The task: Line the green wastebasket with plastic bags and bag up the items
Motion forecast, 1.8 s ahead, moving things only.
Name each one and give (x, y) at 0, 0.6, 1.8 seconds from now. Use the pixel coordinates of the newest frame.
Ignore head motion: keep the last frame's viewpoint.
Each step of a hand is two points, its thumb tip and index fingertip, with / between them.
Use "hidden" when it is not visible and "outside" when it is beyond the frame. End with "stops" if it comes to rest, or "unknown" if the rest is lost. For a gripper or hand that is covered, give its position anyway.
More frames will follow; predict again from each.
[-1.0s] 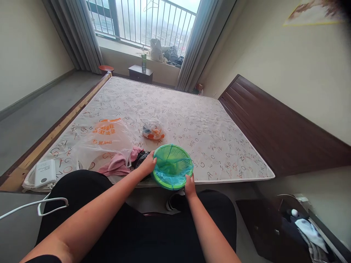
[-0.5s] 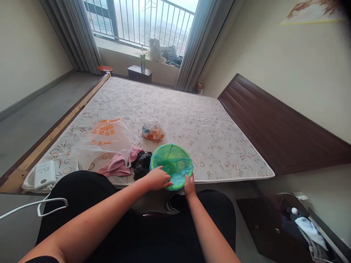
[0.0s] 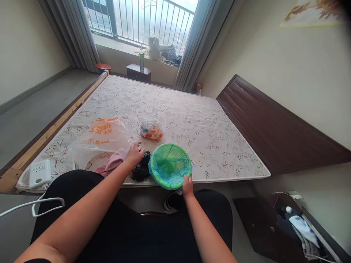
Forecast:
crumpled black plastic bag: (141, 167) (143, 167) (144, 151)
left hand: (144, 150)/(143, 144) (141, 165)/(138, 156) (136, 145)/(137, 146)

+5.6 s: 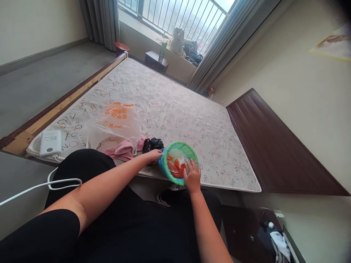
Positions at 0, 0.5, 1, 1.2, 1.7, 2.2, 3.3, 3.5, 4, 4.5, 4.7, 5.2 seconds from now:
green plastic wastebasket: (179, 164) (182, 171) (183, 169) (183, 169) (192, 165) stops
blue drawstring trash bag: (177, 165) (182, 173) (188, 172) (186, 170) (175, 162) (187, 163) (182, 160) (182, 160) (186, 163) (196, 165) (200, 167) (202, 170)
small clear bag of orange items: (177, 164) (186, 173) (193, 175) (189, 171) (185, 164) (185, 164) (185, 164) (185, 164) hidden hidden hidden hidden
left hand: (166, 155)/(164, 158) (163, 155)/(161, 156) (172, 159)/(169, 159) (170, 150)/(168, 153) (186, 191)/(194, 186) (187, 178)/(198, 174) (170, 135)/(172, 126) (171, 135)/(173, 127) (170, 132)/(173, 127) (180, 127)/(183, 125) (184, 123)/(187, 120) (203, 147)/(199, 150)
right hand: (185, 169)/(186, 160) (193, 181)/(196, 176) (198, 179)/(198, 170) (197, 178)/(200, 171) unknown

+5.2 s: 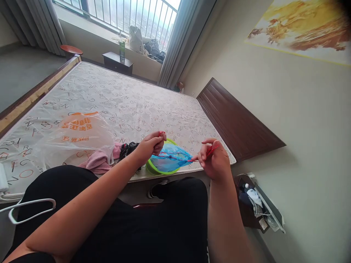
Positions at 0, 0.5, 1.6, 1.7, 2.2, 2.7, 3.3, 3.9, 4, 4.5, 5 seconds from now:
blue drawstring trash bag: (169, 158) (167, 165) (155, 158) (154, 158) (164, 161) (165, 160) (166, 162) (168, 164) (168, 165) (167, 161) (165, 157)
left hand: (165, 138)/(164, 141) (175, 152)/(171, 162) (181, 166)/(181, 172) (177, 157)/(179, 163) (170, 145)/(173, 147) (175, 159)/(175, 162) (167, 155)/(172, 156) (169, 160)/(174, 156) (169, 160)/(175, 157) (167, 155)/(173, 151) (156, 145)/(152, 151)
right hand: (216, 139)/(202, 143) (174, 157)/(175, 157) (180, 156)/(175, 153) (180, 157)/(179, 157) (179, 156)/(178, 157) (182, 158)/(177, 152) (171, 152)/(167, 150) (170, 156)/(170, 162) (169, 158)/(169, 163) (177, 149)/(179, 150) (193, 155)/(190, 157)

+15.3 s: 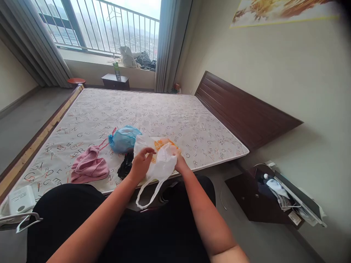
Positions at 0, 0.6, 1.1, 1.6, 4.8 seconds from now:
green plastic wastebasket: hidden (167, 154) (167, 154) (167, 154) (160, 170)
white shopping bag with orange print: (157, 159) (154, 164) (160, 159) (161, 159) (159, 169)
left hand: (152, 153)/(153, 151) (148, 142)/(151, 136) (146, 138)/(149, 132) (146, 148)/(141, 136) (144, 165)/(146, 158)
right hand: (166, 160)/(167, 159) (164, 174)/(152, 161) (157, 189)/(150, 175) (165, 180)/(158, 175) (175, 156)/(174, 156)

